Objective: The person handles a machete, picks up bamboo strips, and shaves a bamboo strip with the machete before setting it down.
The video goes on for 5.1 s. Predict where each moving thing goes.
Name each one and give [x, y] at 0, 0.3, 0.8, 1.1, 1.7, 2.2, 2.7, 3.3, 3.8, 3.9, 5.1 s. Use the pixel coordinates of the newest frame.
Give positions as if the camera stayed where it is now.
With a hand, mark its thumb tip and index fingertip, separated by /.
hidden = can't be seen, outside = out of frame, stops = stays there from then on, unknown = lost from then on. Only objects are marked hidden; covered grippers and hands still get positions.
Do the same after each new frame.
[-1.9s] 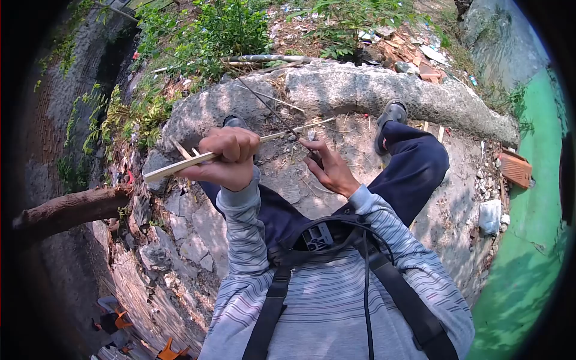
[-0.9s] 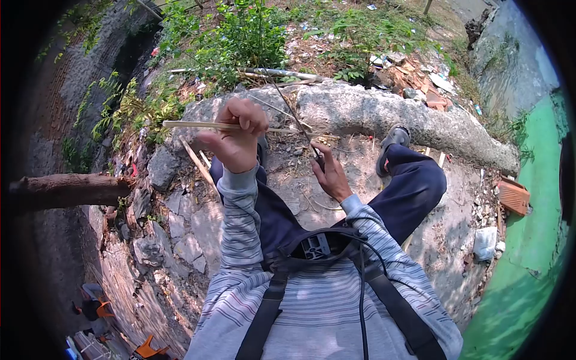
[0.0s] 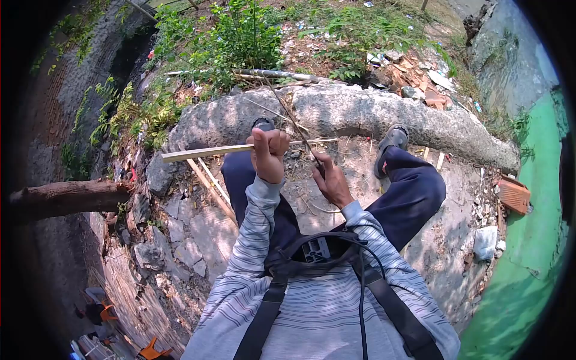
machete: [295, 125] [291, 125] [289, 125] [291, 126] [296, 124] [287, 125] [302, 129] [309, 129] [314, 136] [313, 135] [305, 139]
long thin bamboo strip: [254, 147] [251, 144] [245, 141] [247, 142] [252, 144] [253, 148] [253, 146] [252, 145] [260, 142] [259, 141] [240, 143]
left hand: [246, 130]/[266, 153] [244, 129]/[263, 151] [234, 126]/[255, 148] [241, 126]/[261, 148] [248, 126]/[266, 151] [248, 131]/[266, 154] unknown
right hand: [315, 170]/[316, 152] [312, 173]/[316, 153] [307, 169]/[310, 151] [308, 171]/[311, 151] [310, 166]/[314, 148] [309, 171]/[310, 151] [314, 166]/[319, 148] [319, 169]/[326, 152] [315, 176]/[319, 174] stops

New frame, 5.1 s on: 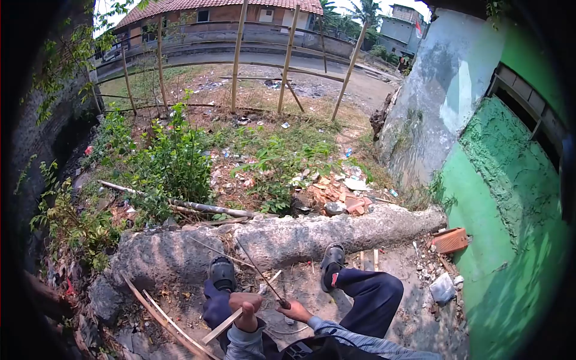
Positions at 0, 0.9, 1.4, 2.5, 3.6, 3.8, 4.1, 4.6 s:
machete: [265, 279] [264, 286] [265, 278] [269, 275] [274, 279] [273, 276] [267, 278] [275, 271]
long thin bamboo strip: [248, 304] [256, 322] [255, 314] [257, 317] [247, 310] [248, 314] [242, 301] [248, 250]
left hand: [244, 306]/[248, 313] [247, 323]/[261, 315] [240, 313]/[259, 307] [246, 316]/[262, 312] [229, 308]/[249, 308] [229, 310]/[250, 310] [226, 293]/[248, 297] [239, 234]/[252, 253]
right hand: [275, 310]/[282, 308] [285, 316]/[291, 316] [280, 309]/[285, 310] stops

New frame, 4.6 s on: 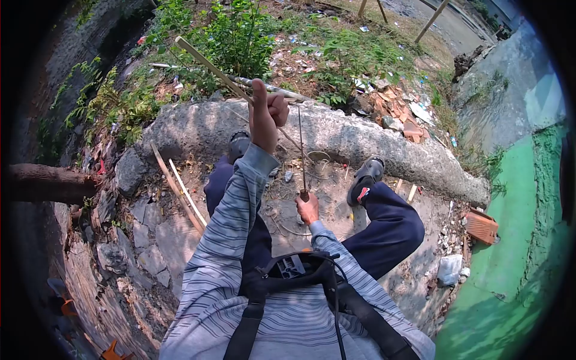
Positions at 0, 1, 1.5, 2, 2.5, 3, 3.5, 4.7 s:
machete: [302, 158] [310, 181] [313, 186] [315, 188] [316, 188] [301, 161] [280, 157] [281, 154]
long thin bamboo strip: [258, 106] [239, 108] [239, 116] [238, 116] [237, 133] [222, 165] [227, 169] [244, 165]
left hand: [250, 81]/[265, 113] [232, 82]/[249, 112] [223, 85]/[242, 115] [226, 87]/[242, 117] [225, 105]/[243, 134] [213, 140]/[232, 168] [218, 143]/[234, 172] [207, 143]/[231, 167]
right hand: [297, 198]/[299, 202] [303, 208]/[305, 213] [308, 212]/[308, 216] [307, 216]/[306, 218] [309, 213]/[311, 217] [296, 202]/[299, 205] [284, 201]/[291, 205] [283, 195]/[290, 196]

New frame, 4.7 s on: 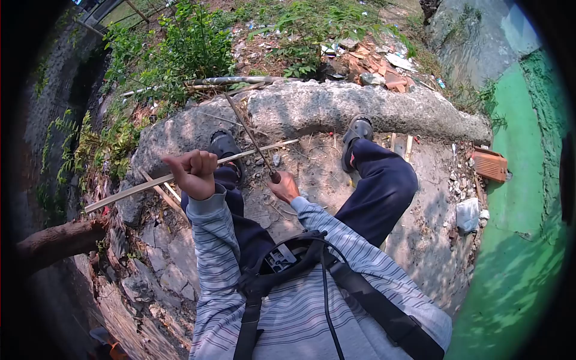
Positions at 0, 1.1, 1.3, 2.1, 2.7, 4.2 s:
machete: [254, 142] [240, 136] [253, 138] [268, 134] [272, 131] [275, 134]
long thin bamboo strip: [202, 167] [195, 167] [193, 165] [188, 166] [182, 169] [181, 166]
left hand: [159, 159]/[192, 173] [156, 159]/[191, 171] [159, 158]/[192, 170] [157, 159]/[190, 170] [159, 158]/[193, 171] [164, 145]/[190, 166]
right hand: [267, 182]/[275, 181] [257, 177]/[263, 178] [261, 173]/[268, 176] [272, 170]/[277, 175] [271, 168]/[275, 173] [275, 158]/[279, 171]

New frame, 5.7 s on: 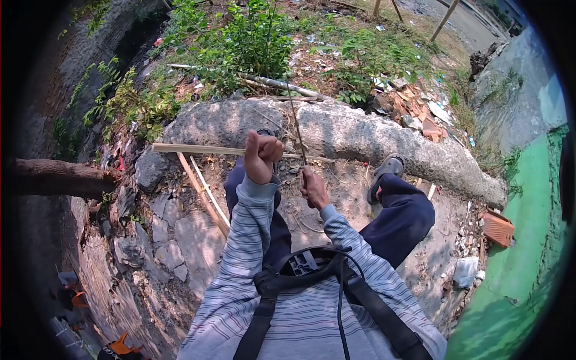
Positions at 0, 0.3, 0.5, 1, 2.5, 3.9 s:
machete: [299, 136] [303, 137] [298, 139] [303, 139] [302, 141] [314, 147]
left hand: [243, 129]/[256, 157] [243, 130]/[256, 158] [245, 130]/[258, 157] [246, 133]/[256, 158] [263, 149]/[261, 166] [275, 153]/[264, 169]
right hand: [307, 166]/[307, 184] [301, 172]/[309, 186] [297, 183]/[306, 188] [303, 182]/[308, 186] [306, 182]/[311, 187] [317, 183]/[320, 187]

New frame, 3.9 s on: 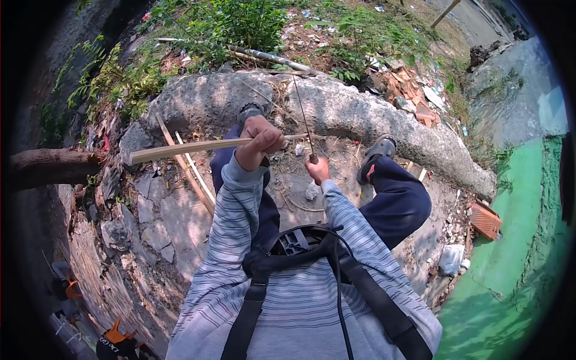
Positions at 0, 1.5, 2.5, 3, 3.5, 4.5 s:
machete: [305, 123] [321, 144] [325, 150] [375, 133] [372, 141] [350, 153]
long thin bamboo strip: [243, 141] [246, 140] [231, 128] [243, 130] [256, 137] [204, 133]
left hand: [268, 131]/[253, 148] [266, 126]/[252, 145] [235, 99]/[242, 130] [224, 95]/[232, 105] [251, 105]/[269, 97] [183, 110]/[178, 109]
right hand: [307, 161]/[310, 165] [320, 174]/[325, 177] [315, 176]/[318, 179] [355, 184]/[357, 188] [361, 217]/[362, 212] [345, 196]/[354, 197]

